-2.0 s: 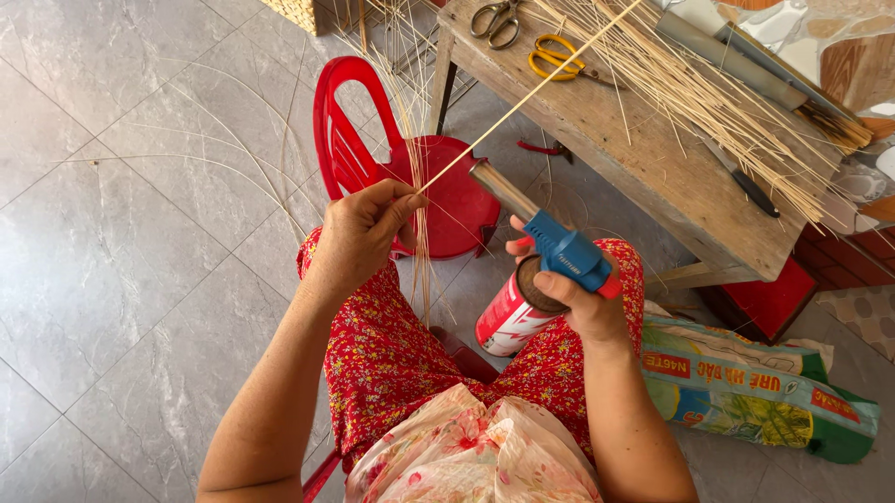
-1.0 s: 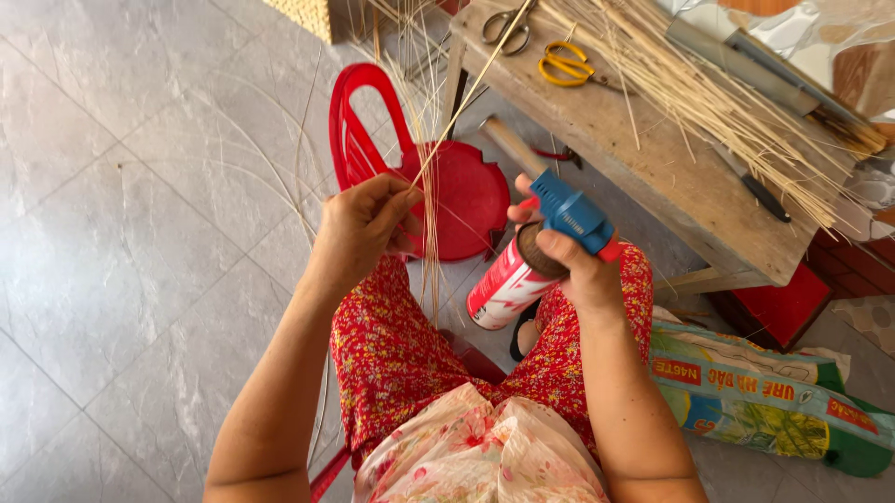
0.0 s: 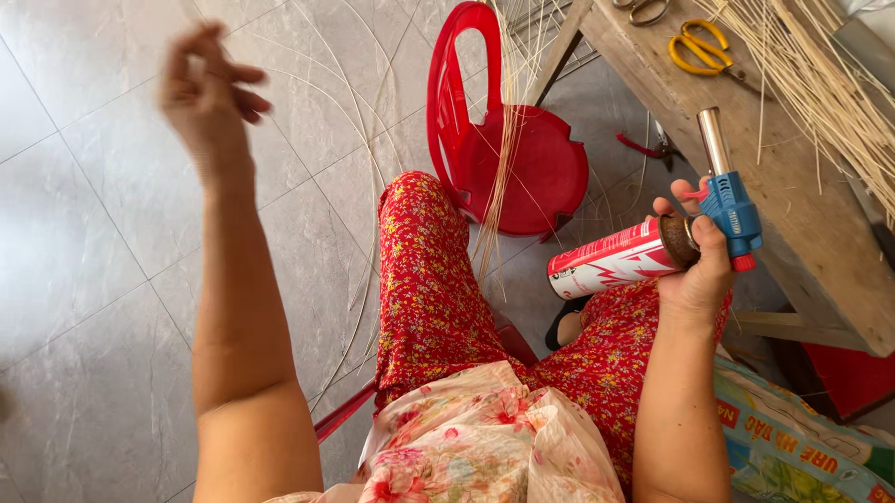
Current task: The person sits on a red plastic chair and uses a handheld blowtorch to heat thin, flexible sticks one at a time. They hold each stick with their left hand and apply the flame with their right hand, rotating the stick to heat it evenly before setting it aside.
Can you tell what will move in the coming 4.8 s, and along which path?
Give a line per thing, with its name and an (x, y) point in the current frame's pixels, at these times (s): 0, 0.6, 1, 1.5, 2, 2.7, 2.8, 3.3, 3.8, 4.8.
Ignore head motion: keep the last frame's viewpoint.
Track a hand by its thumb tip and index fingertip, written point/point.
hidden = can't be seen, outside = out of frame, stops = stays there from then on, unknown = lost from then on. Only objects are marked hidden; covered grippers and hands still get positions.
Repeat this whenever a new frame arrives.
blue blowtorch on red and white gas canister: (666, 243) (646, 230) (654, 218) (646, 211) (643, 208) (639, 221) (639, 223) (635, 223) (645, 238) (685, 252)
left hand: (209, 48)/(228, 37) (364, 268)/(364, 268) (318, 174)/(314, 171) (513, 174)/(515, 159) (483, 200)/(480, 196) (493, 199)/(480, 194) (493, 197)/(480, 196) (489, 204)/(482, 200) (488, 203)/(483, 204) (615, 140)/(635, 121)
right hand: (703, 220)/(708, 184) (679, 206)/(678, 176) (687, 198)/(691, 166) (675, 194)/(678, 166) (666, 191)/(668, 170) (659, 205)/(660, 180) (660, 207)/(663, 181) (658, 205)/(657, 182) (670, 217)/(674, 193) (714, 243)/(721, 213)

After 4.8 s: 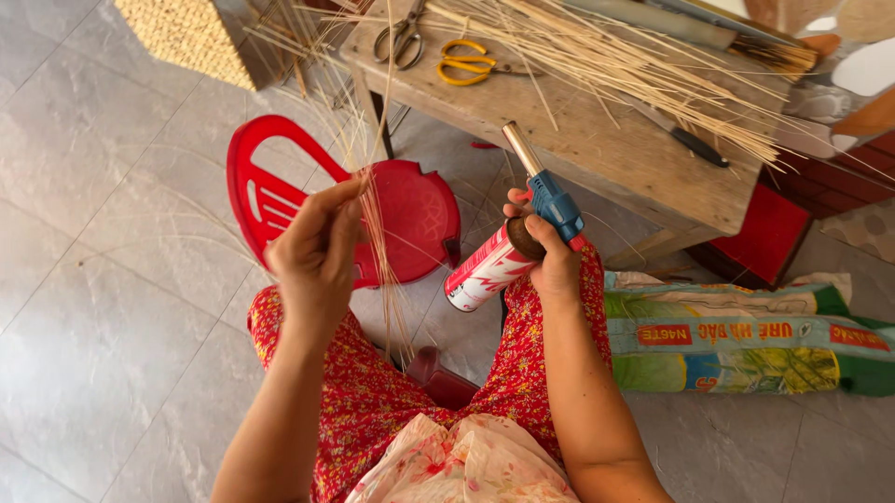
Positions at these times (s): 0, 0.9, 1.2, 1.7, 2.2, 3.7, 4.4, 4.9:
blue blowtorch on red and white gas canister: (520, 239) (581, 272) (645, 271) (557, 281) (571, 298) (783, 333) (746, 319) (715, 328)
thin flexible stick: (382, 126) (474, 266) (375, 269) (541, 258) (581, 260) (534, 246) stops
left hand: (351, 207)/(356, 184) (317, 321)/(328, 296) (190, 334)/(193, 305) (430, 292)/(442, 249) (503, 319)/(518, 303) (419, 292)/(430, 276) stops
right hand: (534, 221)/(532, 189) (603, 268)/(580, 210) (669, 263)/(665, 206) (562, 269)/(555, 227) (573, 289)/(569, 247) (818, 316)/(827, 286) (766, 299)/(772, 267) (730, 313)/(731, 274)

